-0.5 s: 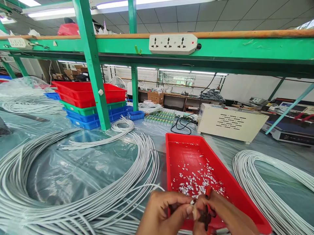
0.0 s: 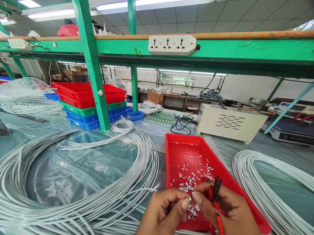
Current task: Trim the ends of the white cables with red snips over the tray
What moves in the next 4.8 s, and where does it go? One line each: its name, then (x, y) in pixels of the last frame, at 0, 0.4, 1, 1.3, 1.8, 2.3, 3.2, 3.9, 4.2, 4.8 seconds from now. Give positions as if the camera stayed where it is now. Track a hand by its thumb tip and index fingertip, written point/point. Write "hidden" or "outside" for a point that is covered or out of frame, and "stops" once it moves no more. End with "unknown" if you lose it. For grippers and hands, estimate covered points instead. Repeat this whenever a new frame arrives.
red-handled snips: hidden (212, 196) (204, 194) (199, 196) (199, 198) (199, 199) (209, 186) (210, 205) (229, 210) (229, 207)
white cable: (189, 200) (191, 203) (181, 189) (181, 190) (183, 195) (183, 197) (182, 193) (188, 200) (202, 206) (198, 205)
left hand: (191, 198)/(195, 211) (194, 203)/(199, 212) (185, 187)/(190, 198) (188, 190)/(188, 207) (192, 196)/(190, 211) (190, 198)/(192, 215) (187, 197)/(186, 197) (192, 202)/(198, 210) (202, 209)/(207, 214) (203, 215)/(207, 193)

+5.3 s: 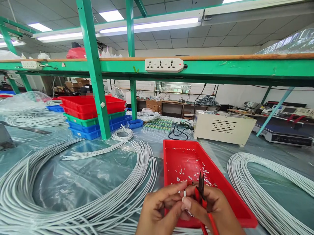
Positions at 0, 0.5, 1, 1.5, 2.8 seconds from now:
white cable: (184, 196) (180, 199) (179, 201) (178, 202) (176, 200)
left hand: (189, 202)/(189, 186) (185, 202)/(185, 190) (187, 203)/(186, 186) (187, 206)/(186, 191) (182, 204)/(184, 189)
right hand: (180, 209)/(184, 202) (202, 191)/(200, 194) (206, 193)/(203, 202) (205, 194)/(205, 204) (204, 190)/(204, 196)

